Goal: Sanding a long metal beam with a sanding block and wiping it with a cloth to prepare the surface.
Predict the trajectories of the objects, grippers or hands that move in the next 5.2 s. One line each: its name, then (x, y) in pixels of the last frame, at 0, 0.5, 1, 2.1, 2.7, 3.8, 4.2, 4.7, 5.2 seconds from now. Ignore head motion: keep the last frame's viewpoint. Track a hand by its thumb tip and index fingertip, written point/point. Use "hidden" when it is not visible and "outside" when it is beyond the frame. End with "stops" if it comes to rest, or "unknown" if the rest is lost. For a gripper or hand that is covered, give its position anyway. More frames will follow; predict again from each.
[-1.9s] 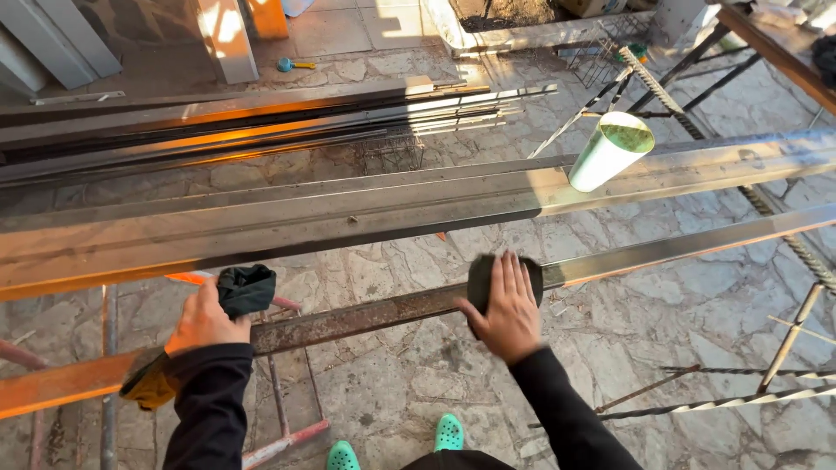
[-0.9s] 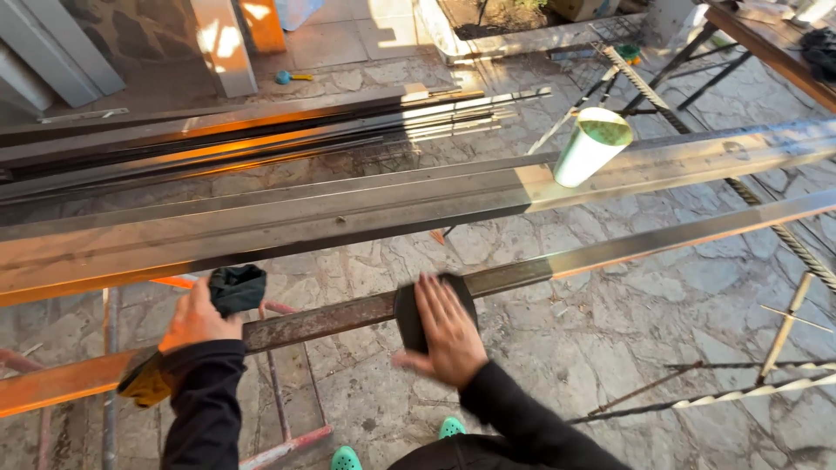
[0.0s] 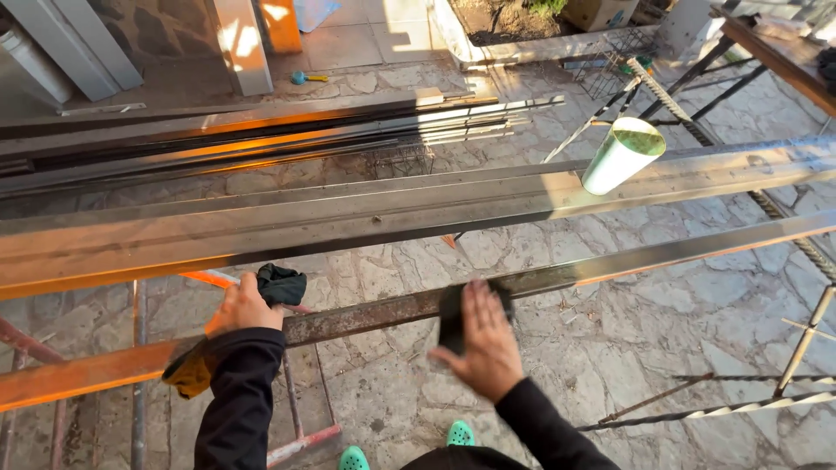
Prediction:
black sanding pad: (474, 313) (456, 292) (418, 328) (421, 310) (462, 298) (457, 316) (469, 303) (461, 299) (446, 319)
right hand: (420, 354)/(461, 284) (410, 334)/(440, 270) (377, 378)/(411, 292) (379, 360)/(415, 281) (410, 331)/(450, 268) (410, 349)/(456, 283) (420, 334)/(463, 273) (405, 325)/(450, 267) (401, 358)/(444, 284)

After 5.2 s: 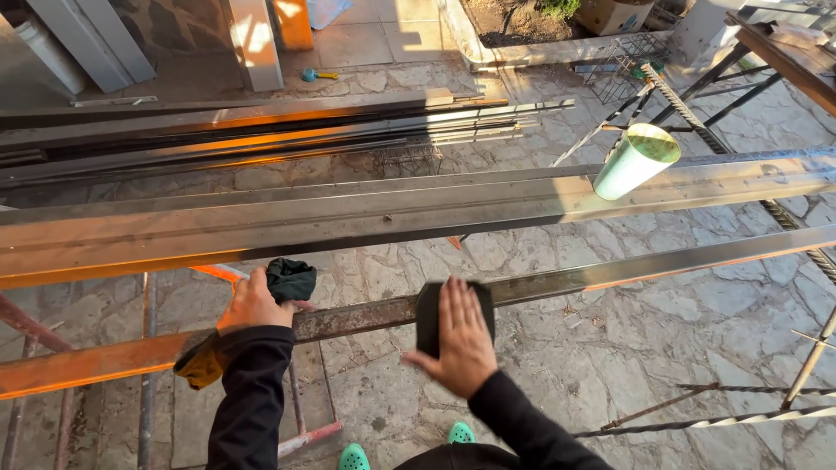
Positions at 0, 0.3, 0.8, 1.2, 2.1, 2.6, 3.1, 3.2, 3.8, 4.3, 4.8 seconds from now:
black sanding pad: (453, 319) (470, 310) (458, 332) (464, 327) (486, 315) (452, 301) (413, 333) (442, 326) (417, 319) (435, 334) (469, 300)
right hand: (407, 356)/(452, 284) (419, 357)/(465, 285) (413, 371)/(457, 295) (424, 357)/(469, 288) (441, 350)/(485, 284) (400, 336)/(446, 269) (377, 378)/(418, 296) (402, 366)/(445, 292) (376, 366)/(419, 285) (399, 379)/(437, 296) (419, 347)/(460, 274)

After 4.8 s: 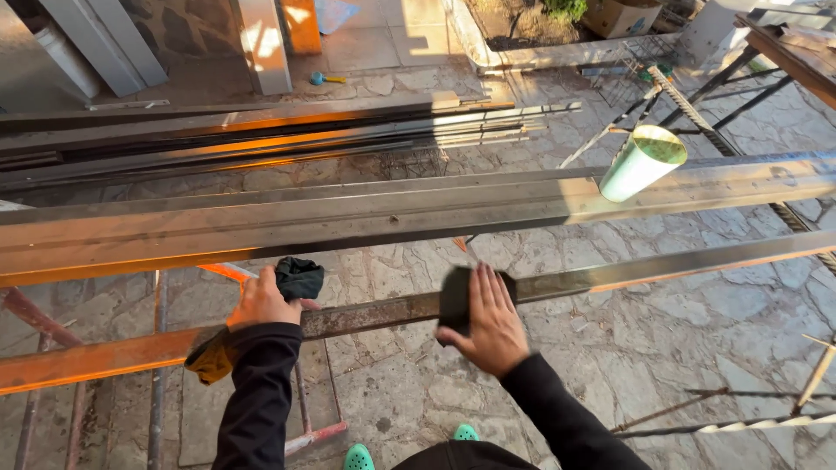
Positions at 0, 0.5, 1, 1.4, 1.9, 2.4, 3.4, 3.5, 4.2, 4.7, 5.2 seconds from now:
black sanding pad: (475, 300) (459, 307) (467, 332) (480, 331) (518, 300) (500, 302) (543, 296) (504, 290) (474, 308) (425, 313) (433, 336)
right hand: (426, 347)/(466, 275) (420, 345)/(456, 278) (439, 369)/(474, 295) (450, 364)/(486, 293) (468, 332)/(512, 270) (460, 341)/(500, 275) (489, 318)/(535, 267) (460, 317)/(501, 265) (423, 344)/(466, 276) (386, 354)/(424, 282) (403, 384)/(430, 301)

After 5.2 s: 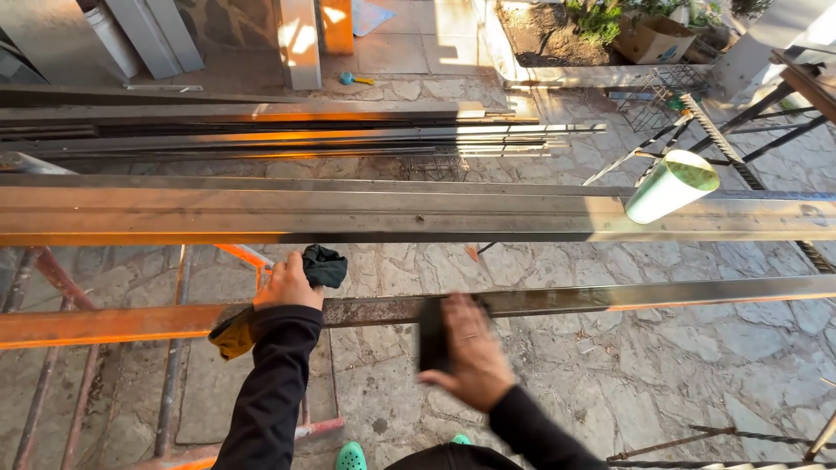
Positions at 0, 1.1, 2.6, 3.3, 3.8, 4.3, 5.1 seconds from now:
black sanding pad: (451, 333) (443, 334) (436, 321) (477, 298) (456, 329) (495, 323) (486, 307)
right hand: (416, 377)/(450, 299) (397, 370)/(447, 296) (393, 370)/(435, 295) (427, 321)/(474, 270) (412, 368)/(461, 297) (448, 359)/(496, 296) (431, 336)/(473, 276)

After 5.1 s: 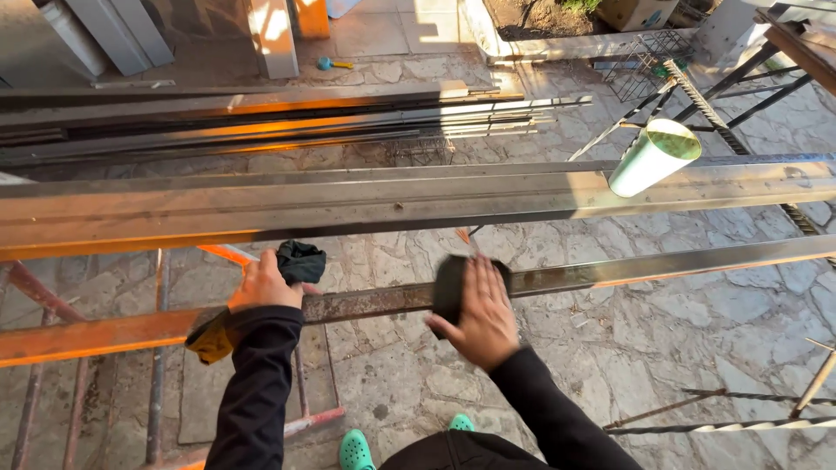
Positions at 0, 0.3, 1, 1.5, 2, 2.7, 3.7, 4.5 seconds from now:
black sanding pad: (470, 291) (445, 313) (429, 322) (493, 283) (469, 295) (506, 291) (563, 285) (551, 277)
left hand: (308, 281)/(274, 263) (300, 285)/(275, 262) (302, 283)/(279, 262) (301, 283)/(278, 259) (299, 284)/(274, 261) (296, 285)/(272, 265) (288, 282)/(265, 258) (288, 282)/(266, 259)
right hand: (415, 325)/(456, 261) (403, 354)/(443, 277) (394, 366)/(430, 286) (441, 313)/(486, 257) (433, 325)/(476, 264) (467, 314)/(512, 262) (513, 296)/(566, 257) (499, 296)/(552, 254)

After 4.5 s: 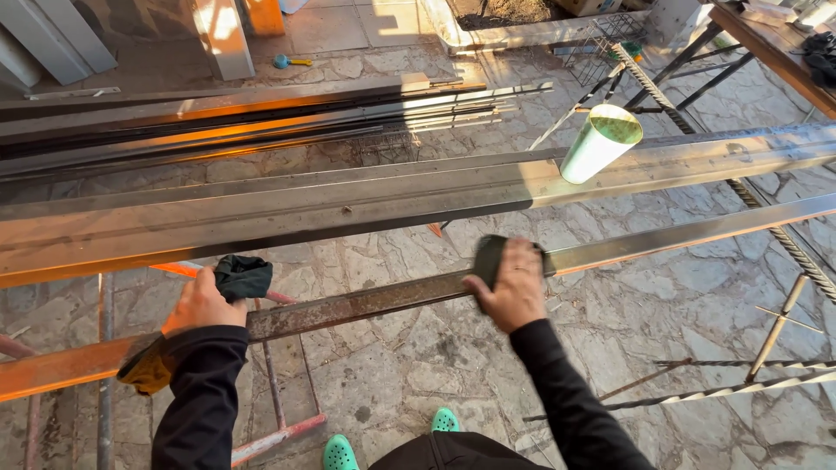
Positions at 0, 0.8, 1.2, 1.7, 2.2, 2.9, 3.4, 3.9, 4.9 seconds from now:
black sanding pad: (508, 269) (449, 287) (405, 309) (401, 326) (405, 298) (410, 298) (362, 318) (387, 318) (387, 325)
left hand: (238, 296)/(212, 274) (247, 299)/(215, 272) (249, 302)/(219, 274) (255, 301)/(226, 280) stops
right hand: (458, 292)/(509, 245) (408, 323)/(449, 263) (369, 357)/(407, 280) (368, 362)/(411, 287) (358, 324)/(401, 261) (362, 329)/(405, 265) (332, 359)/(372, 279) (360, 352)/(398, 278) (358, 358)/(400, 279)

